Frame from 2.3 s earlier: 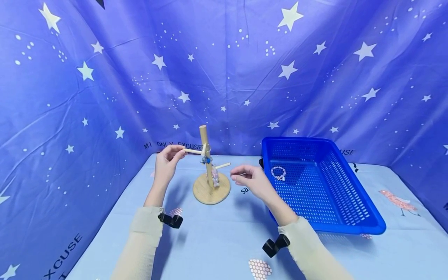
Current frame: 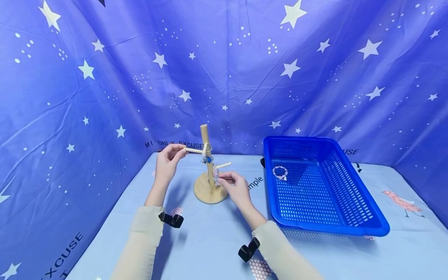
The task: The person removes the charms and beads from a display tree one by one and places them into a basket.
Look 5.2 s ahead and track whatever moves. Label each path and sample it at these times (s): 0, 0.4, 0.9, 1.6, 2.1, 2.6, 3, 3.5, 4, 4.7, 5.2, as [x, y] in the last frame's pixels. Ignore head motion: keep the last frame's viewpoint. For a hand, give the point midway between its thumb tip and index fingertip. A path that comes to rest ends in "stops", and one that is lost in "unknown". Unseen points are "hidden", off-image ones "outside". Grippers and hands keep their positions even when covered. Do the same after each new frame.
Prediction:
right hand: [222, 178] [219, 175] [218, 175] [225, 171] [229, 170] [232, 170] [231, 169] [224, 169] [218, 172] [217, 174] [220, 171]

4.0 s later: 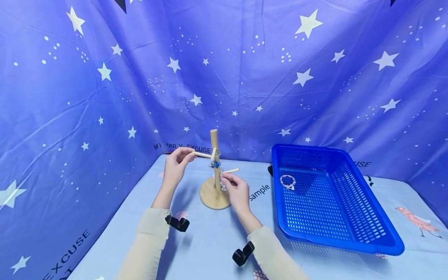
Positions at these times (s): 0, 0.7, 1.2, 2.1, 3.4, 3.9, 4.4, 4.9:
pink and purple bead bracelet: [223, 181] [222, 181] [224, 181] [230, 180] [242, 177] [242, 179] [248, 182] [256, 182]
right hand: [225, 177] [224, 179] [227, 176] [237, 172] [249, 170] [250, 172] [256, 174] [264, 174]

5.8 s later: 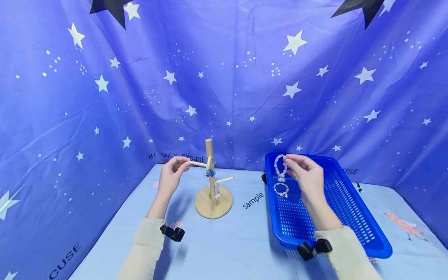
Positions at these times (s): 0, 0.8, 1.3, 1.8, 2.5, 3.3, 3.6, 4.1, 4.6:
pink and purple bead bracelet: [281, 167] [292, 176] [296, 189] stops
right hand: [290, 158] [299, 168] [306, 184] [309, 183] [302, 164] [280, 163] [266, 167] [235, 179] [222, 184]

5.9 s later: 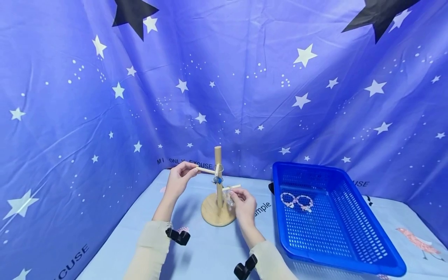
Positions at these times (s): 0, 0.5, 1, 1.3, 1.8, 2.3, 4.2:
pale blue bead bracelet: [230, 198] [238, 194] [246, 191] [248, 189] [261, 188] [291, 183] hidden
right hand: [234, 191] [242, 190] [250, 186] [253, 185] [264, 184] [295, 178] unknown

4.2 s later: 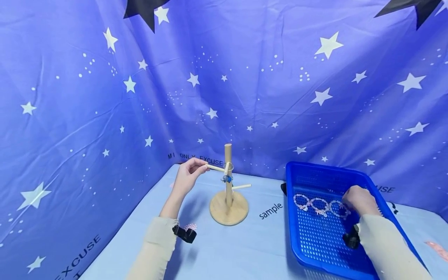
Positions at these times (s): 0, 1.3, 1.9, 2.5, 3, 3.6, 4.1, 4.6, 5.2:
key ring with blue charm: [228, 174] [228, 174] [228, 174] [228, 174] [226, 176] [224, 182] [224, 186] [247, 187] [286, 194]

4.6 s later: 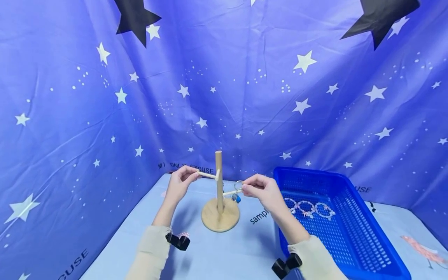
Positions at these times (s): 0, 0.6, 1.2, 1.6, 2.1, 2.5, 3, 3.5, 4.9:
key ring with blue charm: [237, 191] [274, 197] [297, 213] [298, 224] [294, 219] stops
right hand: [246, 186] [283, 191] [304, 208] [306, 219] [302, 216] [305, 216] [295, 191] [273, 174] [237, 183]

